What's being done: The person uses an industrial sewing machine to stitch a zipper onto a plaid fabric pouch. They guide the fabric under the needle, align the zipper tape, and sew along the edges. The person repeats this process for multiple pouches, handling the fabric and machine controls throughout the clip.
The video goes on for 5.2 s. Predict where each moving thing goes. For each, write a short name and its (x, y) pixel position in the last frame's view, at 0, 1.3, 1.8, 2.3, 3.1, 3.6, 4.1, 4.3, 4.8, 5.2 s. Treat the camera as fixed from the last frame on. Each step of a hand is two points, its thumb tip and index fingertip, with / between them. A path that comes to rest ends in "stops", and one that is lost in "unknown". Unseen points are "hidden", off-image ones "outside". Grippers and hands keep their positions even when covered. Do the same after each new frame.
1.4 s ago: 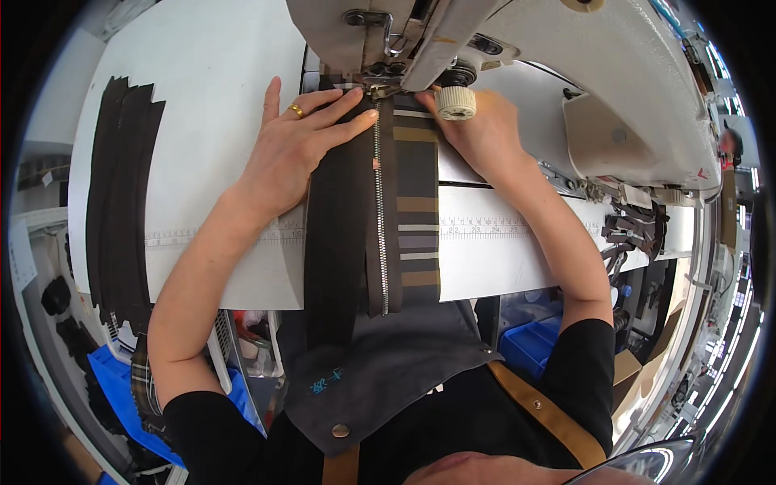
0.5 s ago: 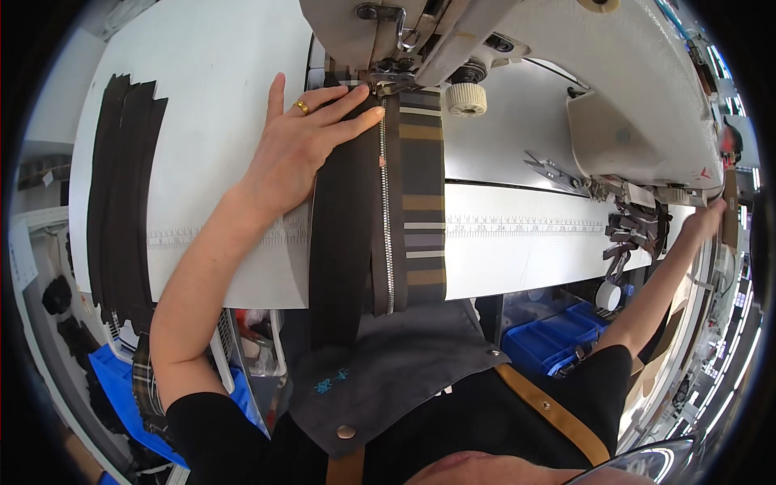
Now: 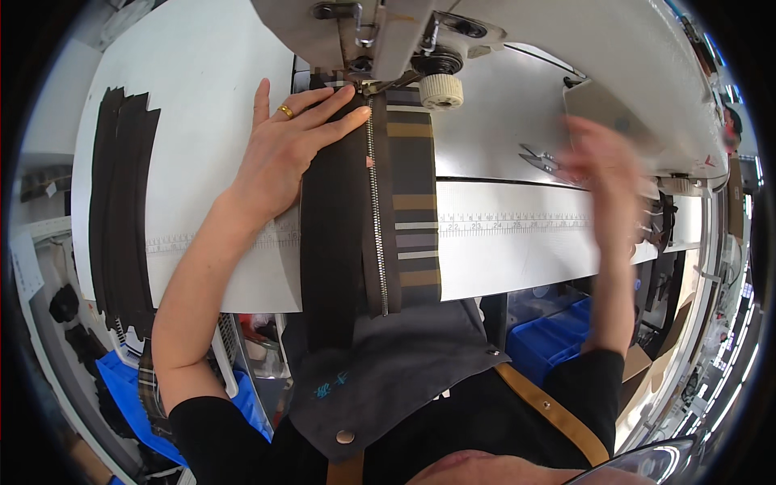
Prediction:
left hand: (331, 143)/(361, 110) (335, 151)/(356, 109) (336, 152)/(355, 111) (328, 146)/(347, 110) (332, 144)/(363, 110) (330, 140)/(364, 108) (345, 158)/(362, 116) (345, 148)/(362, 109) (340, 140)/(362, 101) (344, 298)/(361, 274)
right hand: (590, 133)/(574, 114) (379, 141)/(377, 103) (736, 176)/(733, 163) (730, 195)/(730, 168) (420, 93)/(425, 89) (428, 90)/(445, 91) (432, 95)/(445, 96) (433, 85)/(443, 85) (435, 84)/(442, 79) (433, 286)/(417, 267)

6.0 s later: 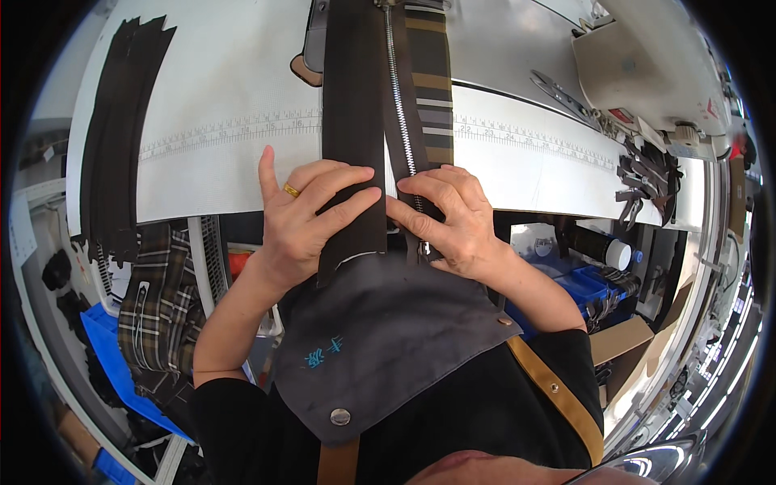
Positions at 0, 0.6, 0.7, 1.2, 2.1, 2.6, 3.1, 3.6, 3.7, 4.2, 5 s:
plaid pouch panel with zipper: (396, 127) (395, 135) (394, 135) (393, 137) (393, 104) (387, 97) (387, 89) (384, 96) (385, 93) (385, 82) (380, 72)
left hand: (360, 219)/(371, 189) (343, 217)/(367, 188) (345, 218)/(367, 188) (346, 215)/(368, 191) (366, 96)/(360, 54) (363, 74)/(369, 37) (362, 79)/(378, 33) (363, 71)/(373, 34) (366, 67)/(375, 33) (357, 69)/(376, 44) (360, 34)/(376, 20)
right hand: (414, 235)/(388, 202) (414, 236)/(396, 223) (414, 238)/(397, 223) (413, 235)/(397, 213) (416, 229)/(388, 204) (402, 215)/(386, 173) (401, 175)/(386, 131) (398, 105)/(383, 71) (400, 93)/(386, 60) (414, 82)/(388, 57) (425, 56)/(405, 30)

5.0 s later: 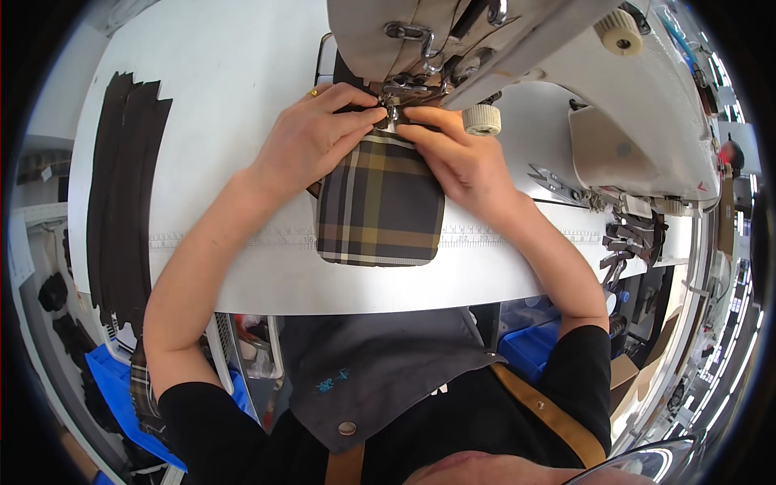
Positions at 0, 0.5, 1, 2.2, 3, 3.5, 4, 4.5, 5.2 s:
left hand: (364, 129)/(380, 112) (363, 125)/(380, 111) (359, 124)/(380, 111) (361, 125)/(376, 114) (370, 119)/(371, 107) (369, 107)/(368, 103) (369, 106)/(368, 105) (368, 102)/(366, 101) (367, 113)/(370, 110)
right hand: (427, 153)/(408, 126) (419, 101)/(405, 105) (421, 95)/(409, 100) (431, 113)/(420, 110) (386, 125)/(393, 115) (388, 229)/(379, 203) (402, 237)/(399, 217) (344, 251)/(328, 165) (347, 246)/(329, 167)

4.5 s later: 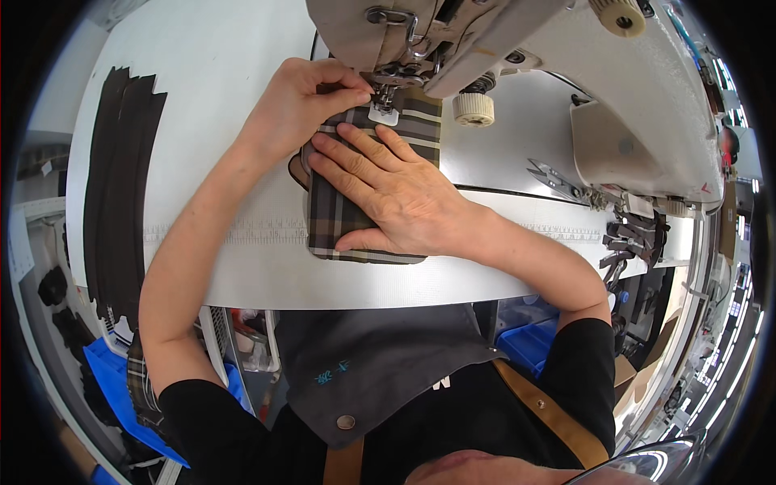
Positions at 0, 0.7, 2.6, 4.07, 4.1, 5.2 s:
plaid pouch panel with zipper: (373, 164) (375, 164) (375, 154) (376, 153) (375, 154) (374, 137)
left hand: (363, 93)/(362, 93) (362, 104)/(366, 101) (346, 101)/(365, 97) (343, 101)/(365, 96) (342, 101)/(364, 96) (320, 35)/(331, 23)
right hand: (337, 245)/(321, 157) (340, 239)/(323, 159) (419, 121)/(389, 100) (732, 190)/(722, 179) (731, 185)/(721, 176) (569, 185)/(571, 172)

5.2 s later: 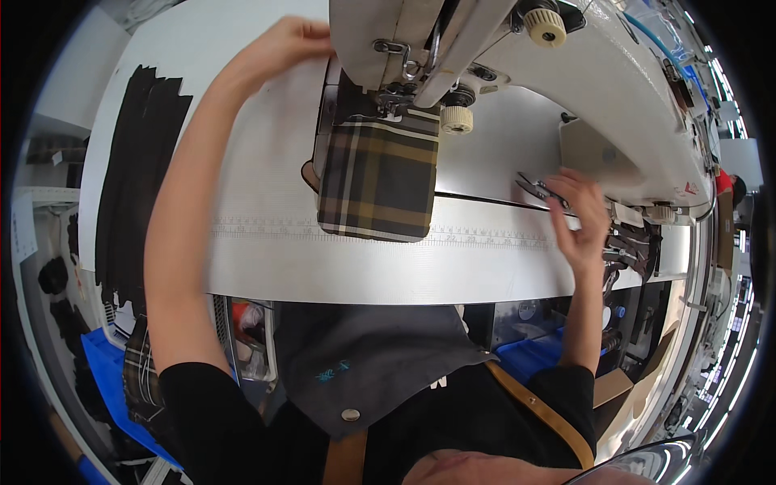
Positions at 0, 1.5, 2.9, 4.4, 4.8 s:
plaid pouch panel with zipper: (380, 152) (397, 126) (315, 215) (383, 203) (387, 199)
left hand: (335, 56)/(345, 46) (328, 3)/(321, 3) (285, 400)/(300, 385) (364, 154)/(378, 131) (359, 124)/(369, 103)
right hand: (558, 197)/(560, 184) (374, 196)/(372, 149) (413, 158)/(436, 102) (411, 201)/(409, 189) (417, 160)/(404, 147)

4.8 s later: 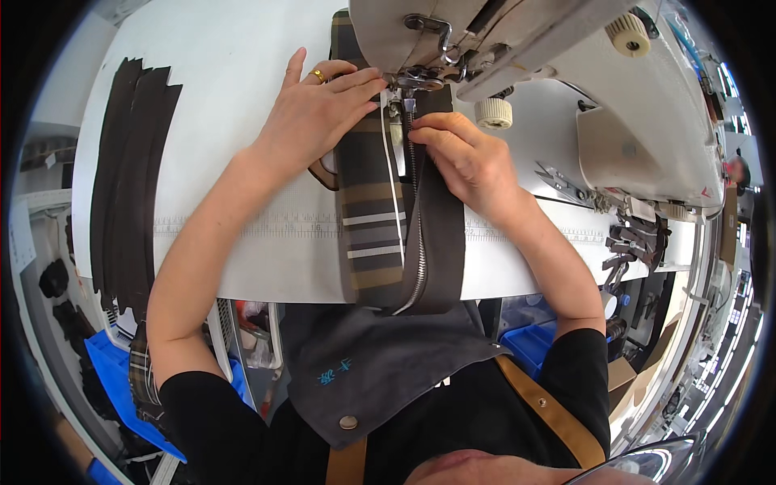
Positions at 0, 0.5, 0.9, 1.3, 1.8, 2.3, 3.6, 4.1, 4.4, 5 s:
plaid pouch panel with zipper: (398, 188) (396, 197) (397, 199) (397, 201) (399, 202) (397, 202) (392, 182) (395, 201) stops
dark lining fabric strip: hidden hidden hidden hidden hidden hidden (124, 190) (293, 270) (304, 292) (343, 224)
left hand: (365, 107)/(376, 84) (371, 143)/(381, 114) (377, 145)/(389, 117) (377, 165)/(380, 142) (382, 154)/(388, 131) (381, 158)/(386, 126) (134, 69)/(126, 67) (272, 236)/(278, 197) (277, 311)/(303, 255) (353, 158)/(382, 123)
right hand: (430, 147)/(416, 133) (423, 154)/(407, 137) (423, 157)/(405, 139) (414, 155)/(411, 135) (402, 165)/(399, 135) (400, 166)/(398, 132) (412, 158)/(403, 129) (405, 153)/(400, 129) (405, 155)/(401, 130) (402, 162)/(404, 135)

